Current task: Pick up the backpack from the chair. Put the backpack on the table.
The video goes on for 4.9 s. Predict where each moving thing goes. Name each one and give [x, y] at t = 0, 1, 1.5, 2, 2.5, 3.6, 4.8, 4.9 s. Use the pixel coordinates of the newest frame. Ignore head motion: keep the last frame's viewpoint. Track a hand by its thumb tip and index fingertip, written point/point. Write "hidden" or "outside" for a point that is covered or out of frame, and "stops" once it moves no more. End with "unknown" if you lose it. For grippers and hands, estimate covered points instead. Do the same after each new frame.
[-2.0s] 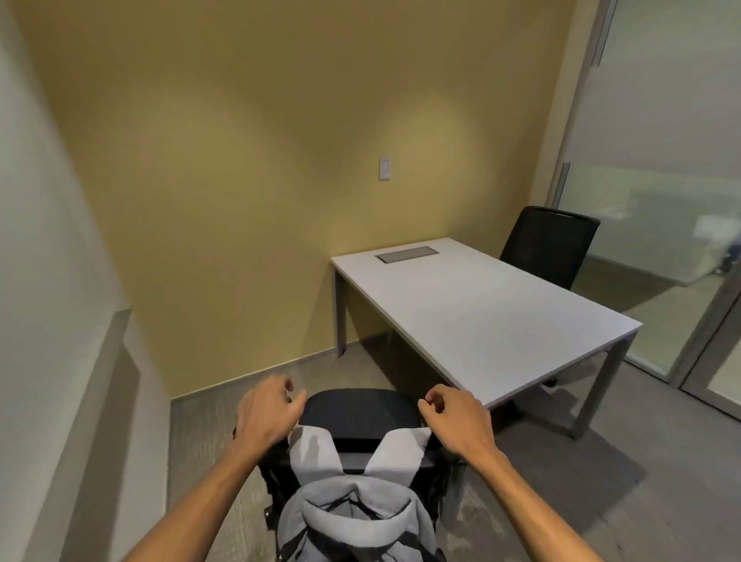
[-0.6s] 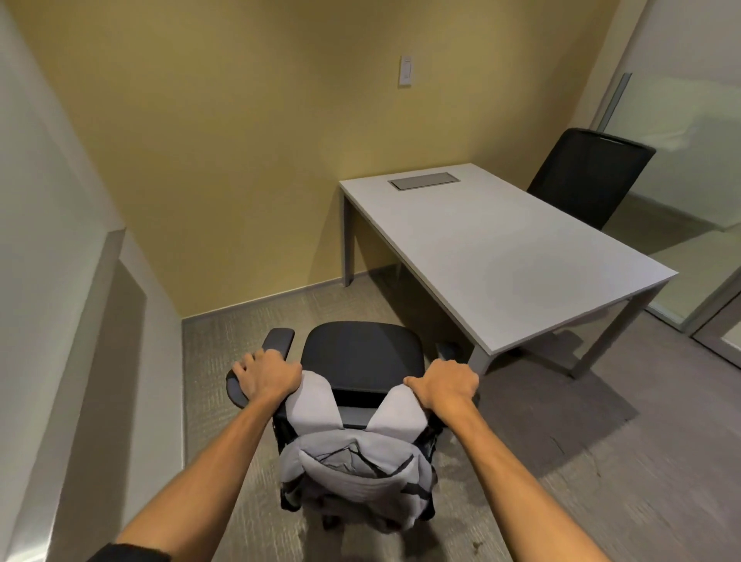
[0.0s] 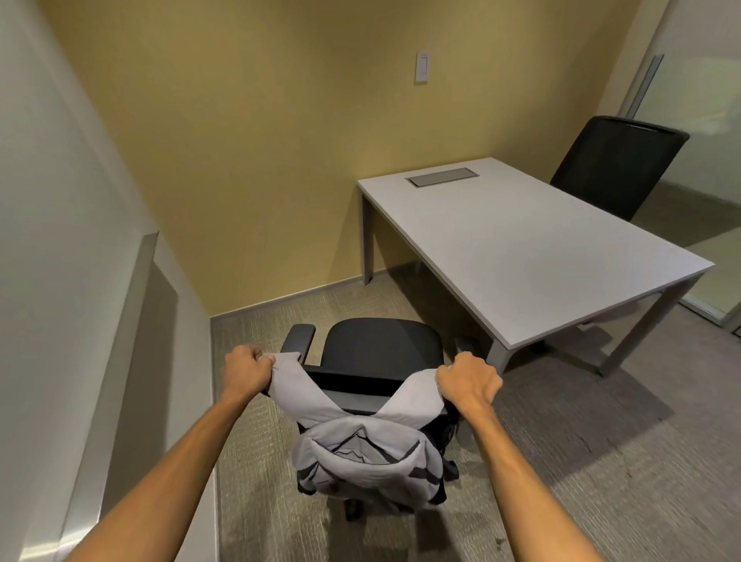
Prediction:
gray backpack with black trim: [368, 458] [354, 487] [382, 506] [368, 515] [352, 506] [402, 350] [403, 211] [406, 204]
left hand: [265, 362]/[258, 370] [234, 406]/[224, 416] [282, 413]/[273, 423] [274, 378]/[258, 399] [312, 481]/[308, 339] [335, 113]/[322, 126] [338, 182]/[322, 171] [337, 164]/[327, 162]
right hand: [451, 367]/[456, 374] [445, 367]/[447, 383] [485, 390]/[482, 397] [468, 368]/[481, 380] [495, 210]/[491, 221] [672, 55]/[683, 73] [470, 106]/[471, 138] [468, 108]/[466, 128]

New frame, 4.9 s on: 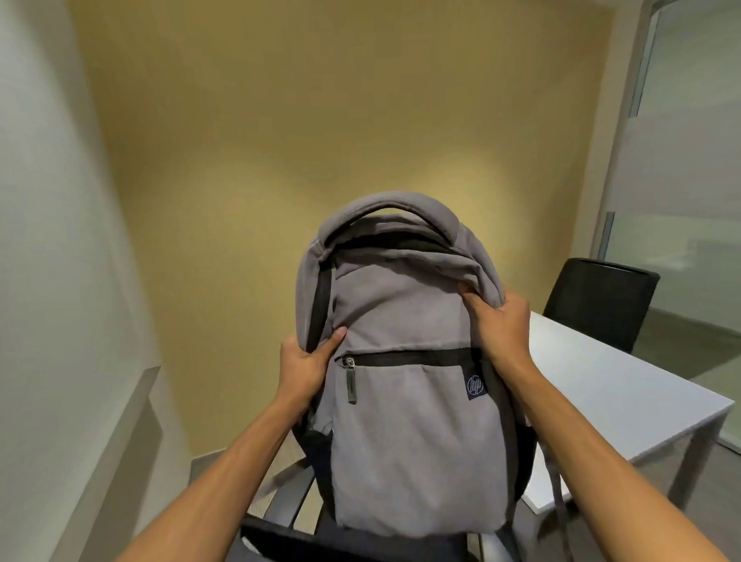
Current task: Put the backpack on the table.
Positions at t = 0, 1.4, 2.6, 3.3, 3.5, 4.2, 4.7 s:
gray backpack with black trim: [411, 371] [339, 315] [344, 276] [384, 275] [390, 281] [396, 290] [395, 282]
left hand: [346, 326]/[337, 323] [302, 280]/[302, 277] [318, 249]/[322, 252] [363, 259]/[364, 262] [370, 266]/[371, 272] [379, 291]/[374, 294] [382, 285]/[376, 285]
right hand: [459, 282]/[460, 296] [360, 291]/[379, 286] [356, 254]/[370, 257] [394, 252]/[405, 256] [399, 258]/[411, 260] [409, 274]/[419, 274] [410, 266]/[419, 266]

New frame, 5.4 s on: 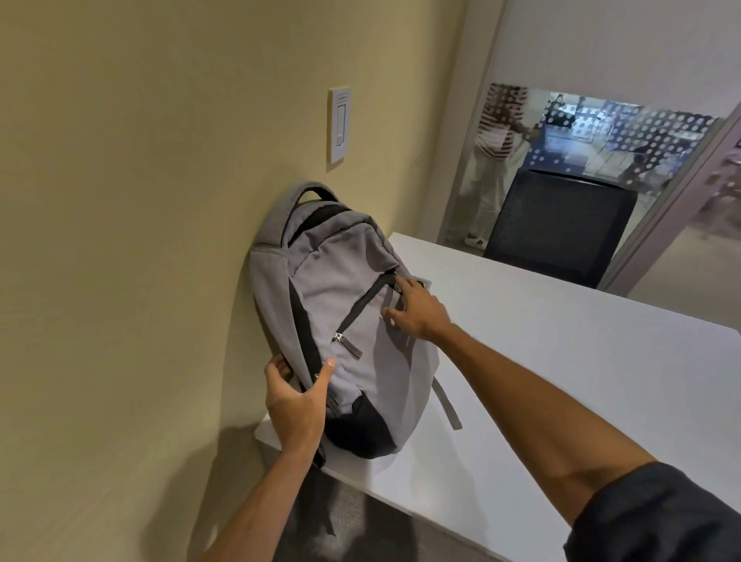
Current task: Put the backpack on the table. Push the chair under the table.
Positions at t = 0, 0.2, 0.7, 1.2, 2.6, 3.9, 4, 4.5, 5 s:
gray backpack with black trim: [344, 324] [347, 327] [343, 303] stops
left hand: [333, 363]/[291, 357] [327, 365]/[293, 357] [455, 456]/[463, 459] outside unknown
right hand: [382, 309]/[393, 278] [392, 319]/[394, 308] [529, 396]/[522, 387] outside unknown

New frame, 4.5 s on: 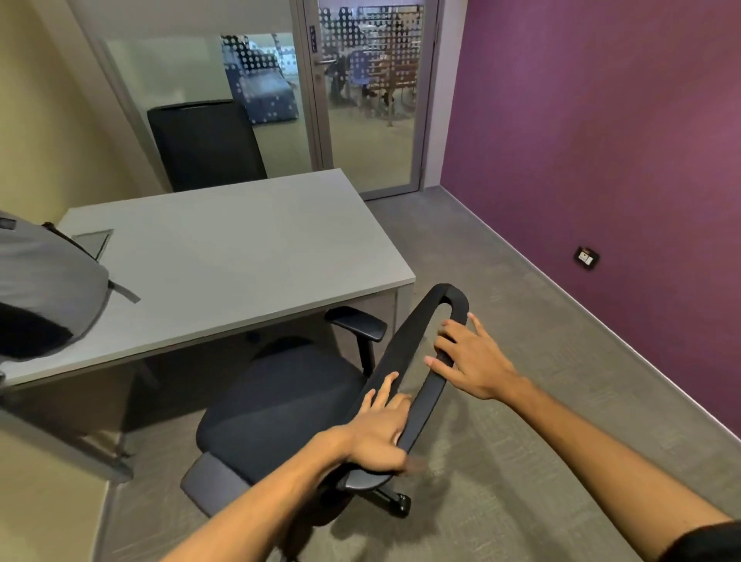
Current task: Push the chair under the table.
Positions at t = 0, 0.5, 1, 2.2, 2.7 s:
black office chair with armrests: [330, 417] [282, 400] [264, 387] [199, 351] [187, 337]
left hand: [413, 467]/[413, 400] [296, 444]/[306, 398] [247, 399]/[228, 405] [150, 318]/[121, 353] [151, 305]/[125, 340]
right hand: [428, 356]/[444, 358] [344, 362]/[381, 354] [298, 382]/[339, 353] [194, 336]/[242, 329] [192, 318]/[238, 314]

